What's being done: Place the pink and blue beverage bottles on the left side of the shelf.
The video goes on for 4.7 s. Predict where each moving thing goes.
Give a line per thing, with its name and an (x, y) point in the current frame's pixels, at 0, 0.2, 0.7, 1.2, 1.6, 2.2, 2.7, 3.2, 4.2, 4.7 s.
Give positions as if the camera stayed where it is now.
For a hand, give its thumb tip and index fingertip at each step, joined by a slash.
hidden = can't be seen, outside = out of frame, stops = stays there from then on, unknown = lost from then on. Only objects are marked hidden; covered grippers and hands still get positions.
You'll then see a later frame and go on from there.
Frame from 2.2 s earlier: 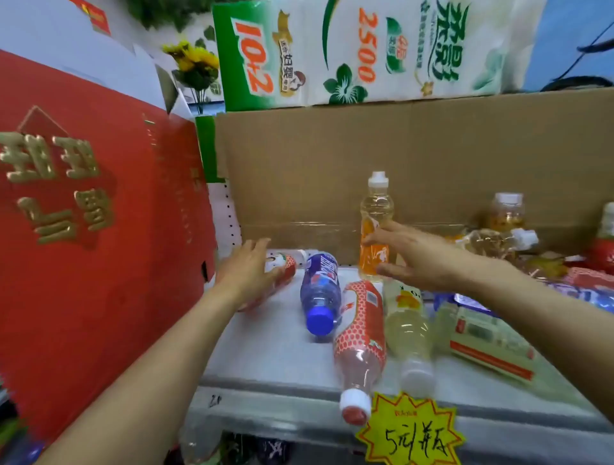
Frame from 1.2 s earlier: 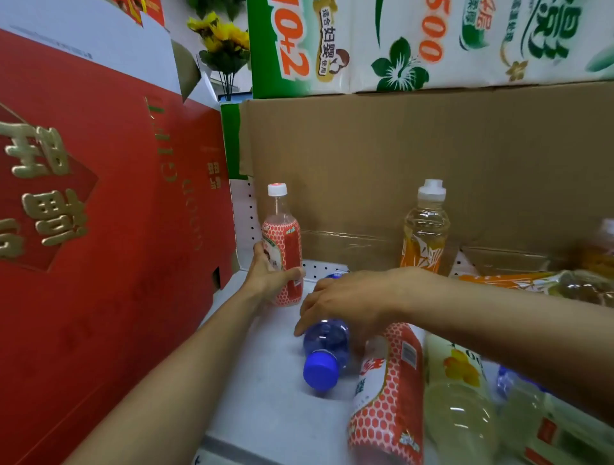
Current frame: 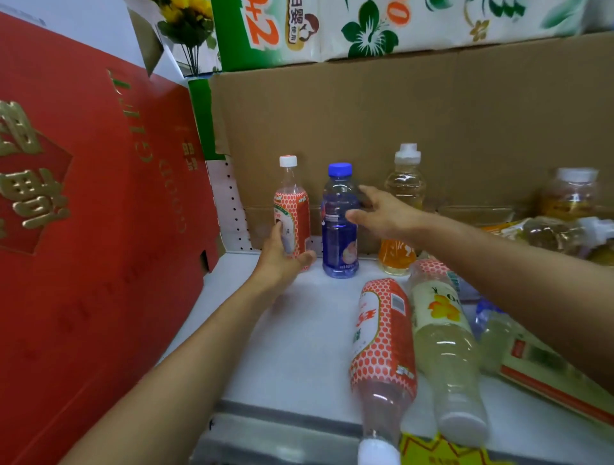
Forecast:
pink lychee soda bottle: (292, 217) (297, 177) stops
pink lychee soda bottle: (384, 350) (384, 350) (374, 343) (371, 298) (321, 245) (314, 241) stops
pale yellow C100 bottle: (445, 345) (445, 345) (431, 338) (452, 345) (450, 283) (377, 254) (382, 247) stops
orange sports drink bottle: (532, 235) (532, 235) (532, 235) (532, 235) (532, 235) (532, 235) (509, 245) (518, 240) (528, 205) (528, 205)
pink lychee soda bottle: (436, 268) (436, 268) (436, 268) (436, 268) (436, 268) (436, 268) (436, 268) (474, 275) (481, 262) (480, 231)
left hand: (316, 249)/(285, 220) (367, 293)/(344, 240) (356, 414)/(402, 376) (396, 310)/(389, 262) (329, 187)/(322, 186) (321, 192)/(311, 175) (487, 264)/(490, 211) (471, 302)/(469, 260) (453, 302)/(444, 264) (480, 275)/(444, 234)
right hand: (346, 214)/(348, 195) (379, 267)/(358, 245) (482, 435)/(425, 375) (468, 401)/(435, 338) (467, 254)/(451, 231) (372, 207)/(370, 198) (561, 232)/(544, 204) (572, 238)/(555, 223) (540, 233)/(519, 218) (524, 207)/(502, 171)

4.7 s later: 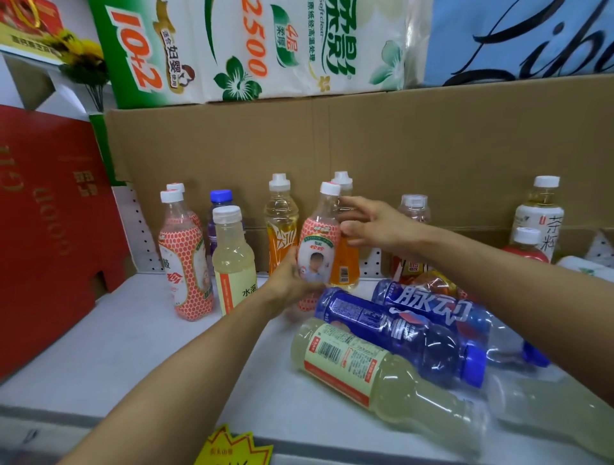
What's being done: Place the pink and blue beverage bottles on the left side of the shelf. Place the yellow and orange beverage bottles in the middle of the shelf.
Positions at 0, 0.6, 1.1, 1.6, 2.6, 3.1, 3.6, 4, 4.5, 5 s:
pink lychee soda bottle: (319, 249) (333, 231) stops
blue Mizone bottle: (456, 319) (456, 319) (461, 317) (399, 255) (371, 257) stops
blue Mizone bottle: (398, 334) (398, 334) (410, 340) (403, 341) (414, 332) (337, 277) (319, 269) stops
pale yellow C100 bottle: (374, 377) (374, 377) (374, 377) (374, 377) (363, 340) (275, 289) stops
gold and red energy drink bottle: (436, 284) (436, 284) (436, 284) (436, 284) (436, 284) (436, 284) (436, 284) (436, 284) (492, 271) (549, 242)
pink lychee soda bottle: (492, 298) (492, 298) (492, 298) (492, 298) (492, 298) (492, 298) (492, 298) (492, 298) (560, 325) (575, 330)
left hand: (331, 288)/(311, 252) (412, 315)/(383, 247) (427, 356)/(409, 302) (397, 355)/(400, 301) (383, 405)/(365, 322) (309, 285)/(266, 254) (297, 300)/(248, 245) (464, 305)/(435, 260) (451, 281)/(429, 259) (480, 215)/(472, 188)
right hand: (343, 228)/(338, 199) (435, 306)/(410, 276) (505, 371)/(471, 307) (396, 219)/(415, 207) (434, 367)/(425, 317) (339, 233)/(349, 214) (339, 230)/(323, 190) (501, 249)/(478, 233) (574, 364)/(534, 300) (612, 379)/(537, 292)

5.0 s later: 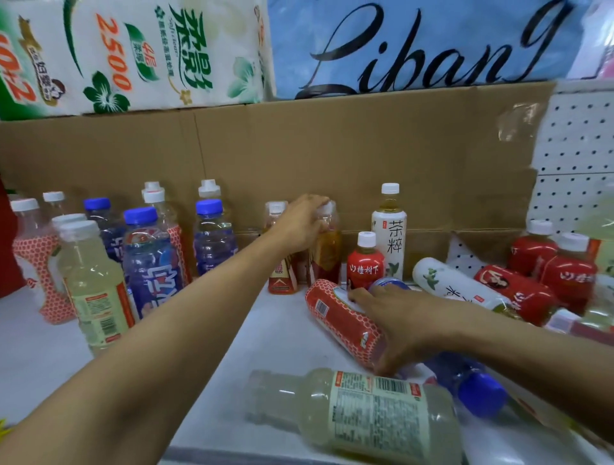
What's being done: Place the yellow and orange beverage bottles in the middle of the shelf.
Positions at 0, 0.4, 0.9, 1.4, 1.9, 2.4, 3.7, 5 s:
pink lychee soda bottle: (355, 328) (356, 317) (329, 262) (304, 261) (301, 249) stops
pale yellow C100 bottle: (363, 414) (363, 414) (363, 414) (363, 414) (360, 401) (278, 331) (263, 293) (263, 293)
blue Mizone bottle: (451, 364) (451, 364) (451, 364) (434, 342) (418, 334) (416, 327) (343, 275) (343, 275)
small red hawthorn juice bottle: (518, 292) (518, 292) (518, 292) (518, 292) (518, 292) (518, 292) (518, 292) (543, 283)
left hand: (324, 221)/(325, 195) (338, 332)/(357, 285) (342, 290)/(323, 246) (316, 275)/(292, 253) (298, 426)/(307, 374) (257, 297)/(249, 255) (404, 315)/(410, 269) (483, 315)/(498, 274)
right hand: (376, 371)/(344, 293) (370, 347)/(351, 285) (403, 255)/(387, 254) (410, 336)/(394, 307) (431, 400)/(428, 315) (451, 364)/(462, 327) (499, 260)/(481, 240) (548, 277)/(553, 251)

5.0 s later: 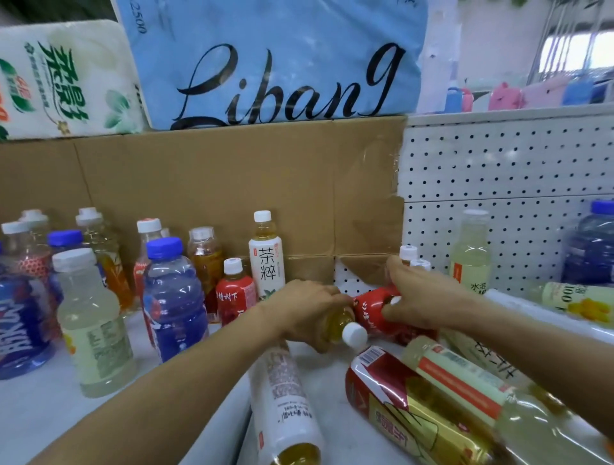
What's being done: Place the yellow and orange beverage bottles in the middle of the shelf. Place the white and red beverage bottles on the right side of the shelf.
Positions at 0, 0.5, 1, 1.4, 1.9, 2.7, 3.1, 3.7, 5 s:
white-label tea bottle: (331, 324) (318, 276) (324, 237) stops
small red hawthorn juice bottle: (382, 312) (360, 311) (359, 304) (359, 304) (359, 304) (359, 304) (359, 304) (359, 304) hidden
white-label tea bottle: (283, 407) (283, 407) (283, 407) (333, 430) (327, 419) (266, 308) stops
gold and red energy drink bottle: (417, 412) (417, 412) (417, 412) (438, 434) (437, 436) (368, 365) (348, 326) (334, 301) (352, 308)
pale yellow C100 bottle: (489, 398) (489, 398) (489, 398) (489, 398) (489, 398) (489, 398) (489, 398) (471, 399) (383, 324)
white-label tea bottle: (489, 357) (489, 357) (489, 357) (489, 357) (489, 357) (489, 357) (489, 357) (489, 357) (501, 349)
left hand: (333, 344)/(355, 302) (334, 252)/(320, 244) (333, 294)/(326, 258) (313, 376)/(347, 364) (313, 439)/(339, 367) (288, 340)/(254, 293) (378, 365)/(339, 308) (357, 331)/(304, 281) (443, 355)/(370, 315)
right hand: (379, 307)/(387, 280) (354, 278)/(355, 268) (359, 321)/(352, 269) (393, 426)/(370, 343) outside/(464, 397) (383, 349)/(402, 302) (356, 310)/(367, 254) (506, 451)/(487, 362) (521, 391)/(479, 359)

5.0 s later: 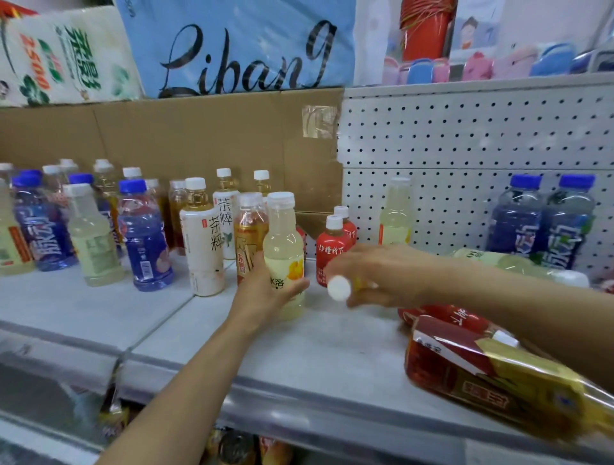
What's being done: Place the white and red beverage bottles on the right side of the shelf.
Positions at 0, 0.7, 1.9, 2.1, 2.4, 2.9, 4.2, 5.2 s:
white-label tea bottle: (360, 281) (326, 250) stops
pale yellow C100 bottle: (508, 266) (508, 266) (504, 273) (504, 255) (469, 236) (466, 215) stops
white-label tea bottle: hidden hidden (477, 302) (472, 299) (458, 296) (462, 292) (398, 236) (419, 222)
small red hawthorn juice bottle: (451, 318) (451, 318) (451, 318) (451, 318) (451, 318) (451, 318) (460, 287) (496, 293)
gold and red energy drink bottle: (504, 379) (504, 379) (504, 379) (504, 379) (504, 379) (504, 379) (504, 379) (533, 385)
left hand: (314, 280)/(278, 251) (298, 280)/(260, 245) (502, 308)/(501, 288) (473, 283)/(475, 272) (458, 268)/(447, 256) (447, 267)/(442, 262) (411, 251)/(389, 229) (566, 439)/(546, 354)
right hand: (343, 302)/(324, 279) (323, 213)/(322, 210) (543, 288)/(539, 265) (543, 242)/(550, 227) (484, 189)/(475, 173) (501, 342)/(466, 289) (464, 267)/(459, 248) (610, 367)/(585, 314)

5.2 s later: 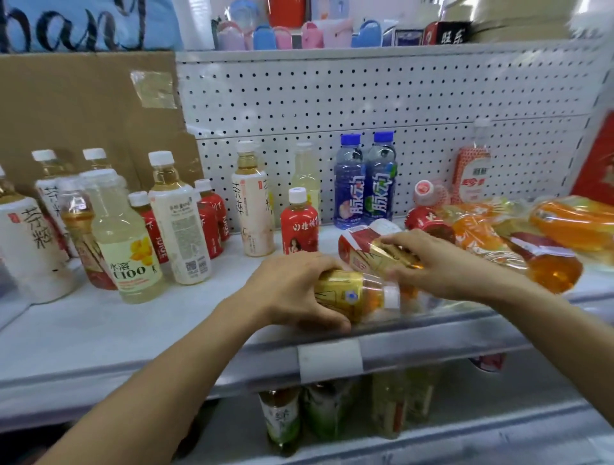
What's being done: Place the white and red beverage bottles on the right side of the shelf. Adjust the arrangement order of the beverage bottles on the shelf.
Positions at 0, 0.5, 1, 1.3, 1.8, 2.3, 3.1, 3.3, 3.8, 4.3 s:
gold and red energy drink bottle: (341, 293) (253, 241) (246, 233) stops
gold and red energy drink bottle: (382, 257) (377, 262) (341, 243) (317, 229) (310, 226) stops
white-label tea bottle: (421, 252) (421, 252) (421, 252) (421, 252) (421, 252) (419, 263) (356, 190) (339, 187) (341, 182) (341, 182)
small red hawthorn juice bottle: (429, 223) (429, 223) hidden hidden hidden (422, 230) (415, 239) (412, 227) (390, 237) (381, 225)
pink lychee soda bottle: (430, 194) (430, 194) (430, 194) (430, 194) (430, 194) (430, 194) (430, 194) (430, 194) (430, 194) (425, 211)
left hand: (354, 322)/(349, 269) (284, 238)/(239, 220) (276, 238)/(223, 208) (270, 236)/(216, 198) (298, 242)/(278, 188) (408, 280)/(442, 242) (372, 194)/(339, 178) (355, 186)/(321, 178) (379, 175)/(335, 172) (408, 217)/(368, 193)
right hand: (382, 267)/(374, 235) (385, 295)/(386, 244) (340, 234)/(352, 189) (295, 192)/(309, 165) (348, 213)/(339, 197) (411, 229)/(426, 228) (398, 229)/(402, 214) (401, 228)/(404, 209) (417, 236)/(389, 211) (416, 223)/(392, 205)

